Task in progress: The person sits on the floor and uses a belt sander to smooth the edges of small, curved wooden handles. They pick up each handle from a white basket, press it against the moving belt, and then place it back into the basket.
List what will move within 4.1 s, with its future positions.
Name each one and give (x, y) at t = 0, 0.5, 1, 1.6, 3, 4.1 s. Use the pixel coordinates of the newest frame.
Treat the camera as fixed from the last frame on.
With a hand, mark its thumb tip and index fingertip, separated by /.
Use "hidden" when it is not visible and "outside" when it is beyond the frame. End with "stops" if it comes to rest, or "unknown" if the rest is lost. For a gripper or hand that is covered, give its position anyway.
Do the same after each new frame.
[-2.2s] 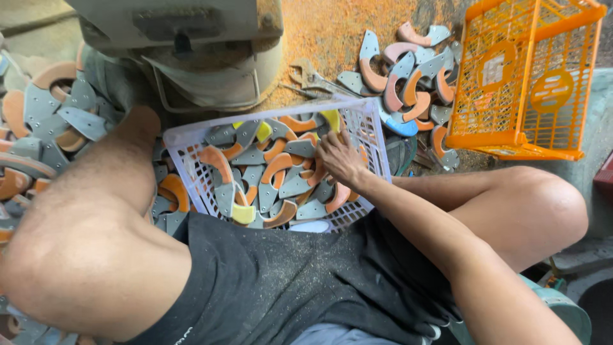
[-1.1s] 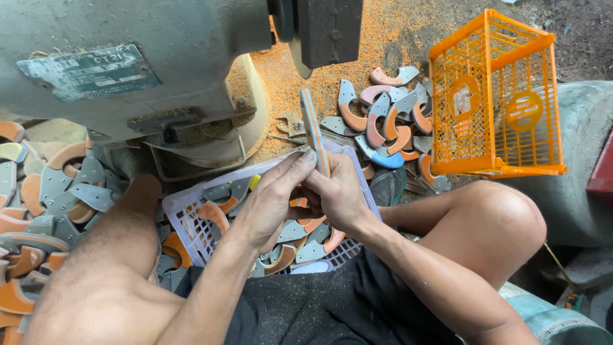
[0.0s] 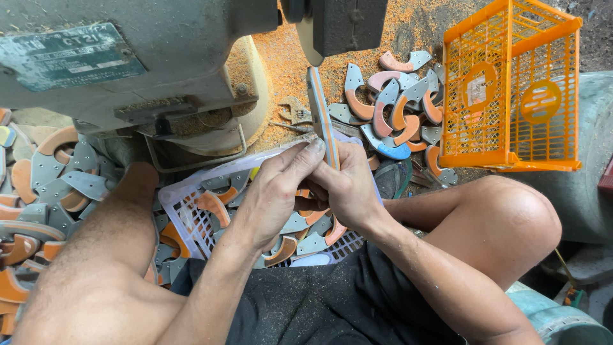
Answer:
curved orange handle with grey metal plate: (323, 123) (323, 120) (322, 117) (323, 113) (322, 98) (321, 83)
left hand: (311, 144)/(334, 158) (312, 141)/(332, 162) (311, 138)/(329, 165) (311, 132)/(329, 161) (310, 112)/(330, 143) (307, 94)/(329, 131)
right hand: (306, 157)/(315, 180) (306, 154)/(314, 177) (306, 150)/(311, 172) (306, 145)/(309, 168) (305, 128)/(309, 153) (305, 110)/(304, 135)

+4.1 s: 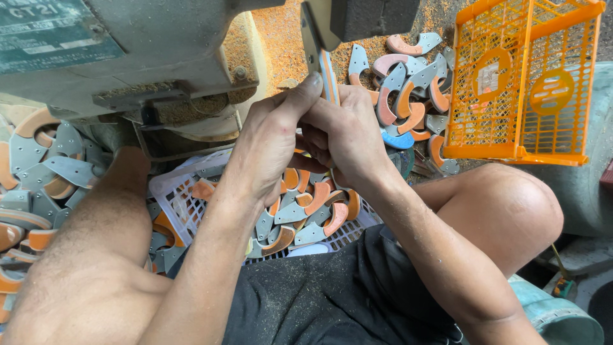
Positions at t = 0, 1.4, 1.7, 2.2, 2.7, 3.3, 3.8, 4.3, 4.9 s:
curved orange handle with grey metal plate: (322, 67) (324, 128) (324, 124) (323, 122) (323, 117) (324, 111) (326, 108) (325, 104) (326, 101)
left hand: (306, 79)/(329, 119) (317, 132)/(328, 125) (317, 130)/(327, 124) (316, 127)/(325, 118) (317, 123)/(323, 115) (315, 120)/(323, 114) (316, 118)/(325, 115) (315, 112)/(325, 117) (315, 106)/(323, 116)
right hand: (303, 96)/(302, 124) (334, 107)/(316, 152) (333, 105)/(317, 149) (332, 100)/(316, 147) (332, 97)/(313, 137) (328, 101)/(313, 132) (327, 99)/(316, 132) (328, 92)/(315, 129) (329, 82)/(311, 116)

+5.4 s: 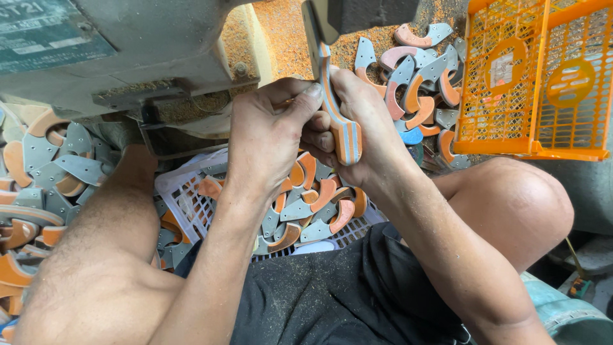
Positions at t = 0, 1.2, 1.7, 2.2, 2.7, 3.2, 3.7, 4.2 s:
curved orange handle with grey metal plate: (329, 84) (329, 85) (322, 102) (333, 134) (330, 125) (328, 113) (329, 96) (330, 87)
left hand: (317, 90)/(326, 99) (314, 79)/(324, 93) (315, 103)/(317, 113) (325, 140)/(335, 133) (323, 133)/(331, 124) (321, 121)/(326, 110) (322, 104)/(329, 97) (321, 95)/(329, 91)
right hand: (328, 67)/(319, 101) (324, 59)/(316, 88) (321, 82)/(312, 110) (341, 113)/(328, 160) (340, 103)/(323, 153) (338, 93)/(320, 135) (338, 78)/(317, 118) (338, 68)/(320, 112)

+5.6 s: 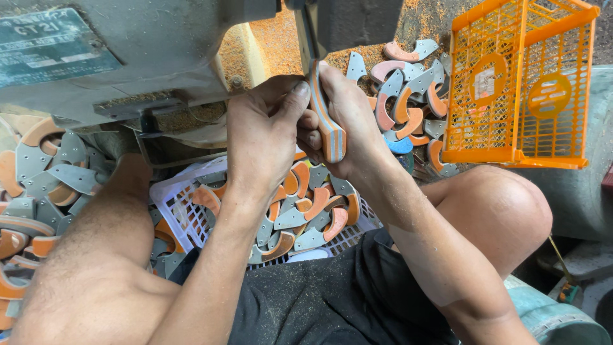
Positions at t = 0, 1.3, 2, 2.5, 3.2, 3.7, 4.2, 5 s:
curved orange handle with grey metal plate: (320, 86) (319, 80) (310, 105) (316, 125) (315, 110) (311, 75) (309, 58) (311, 63)
left hand: (303, 88)/(316, 90) (305, 74)/(314, 74) (302, 96)/(296, 90) (332, 169)/(318, 132) (329, 153)/(324, 153) (324, 118)/(315, 125) (321, 98)/(316, 113) (321, 102)/(314, 114)
right hand: (325, 60)/(309, 104) (314, 49)/(310, 88) (317, 77)/(301, 100) (307, 169)/(303, 180) (305, 155)/(305, 167) (298, 122)/(295, 142) (298, 105)/(294, 125) (295, 108)/(297, 131)

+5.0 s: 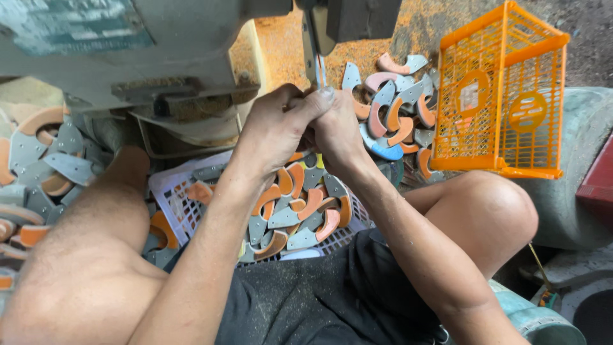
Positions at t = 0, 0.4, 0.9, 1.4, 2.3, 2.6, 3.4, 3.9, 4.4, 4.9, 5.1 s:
curved orange handle with grey metal plate: (316, 62) (218, 146) hidden hidden hidden hidden hidden hidden hidden hidden hidden
curved salmon-pink handle with grey metal plate: (298, 215) (298, 215) (296, 212) (306, 141) (323, 115) (322, 114) (322, 111) (322, 110) (323, 106) (323, 102) (324, 97)
left hand: (325, 94)/(316, 108) (229, 163)/(218, 136) (60, 297)/(47, 290) (316, 157)/(318, 140) (315, 141)/(330, 154) (314, 138)/(329, 154) (314, 134)/(329, 154) (313, 133)/(327, 156) (313, 129)/(327, 153) (313, 124)/(329, 150) (313, 121)/(327, 147)
right hand: (299, 103)/(300, 124) (277, 214)/(273, 174) (304, 219)/(301, 208) (299, 175)/(300, 178) (308, 147)/(312, 170) (307, 145)/(310, 169) (307, 143)/(311, 166) (307, 141)/(311, 164) (308, 139)/(309, 160) (308, 134)/(305, 155) (308, 130)/(305, 152)

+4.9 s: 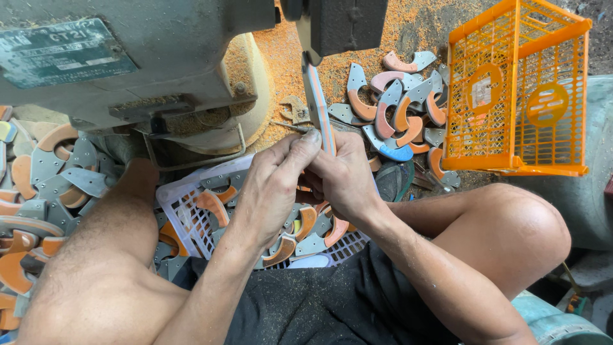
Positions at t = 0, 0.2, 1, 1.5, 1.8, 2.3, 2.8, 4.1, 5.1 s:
curved salmon-pink handle with grey metal plate: (319, 107) (319, 103) (317, 90) (316, 80) (317, 75) (313, 89) (324, 144) (319, 137) (319, 129)
left hand: (307, 135)/(326, 159) (306, 131)/(325, 156) (304, 115)/(323, 141) (304, 106)/(321, 132) (306, 99)/(321, 128) (301, 105)/(321, 118) (316, 146)/(319, 139) (313, 143)/(324, 136) (313, 138)/(322, 127)
right hand: (304, 142)/(302, 164) (304, 138)/(302, 161) (303, 122)/(305, 148) (301, 116)/(304, 140) (302, 109)/(303, 136) (300, 118)/(299, 141) (332, 132)/(314, 147) (328, 116)/(310, 151) (327, 106)/(312, 151)

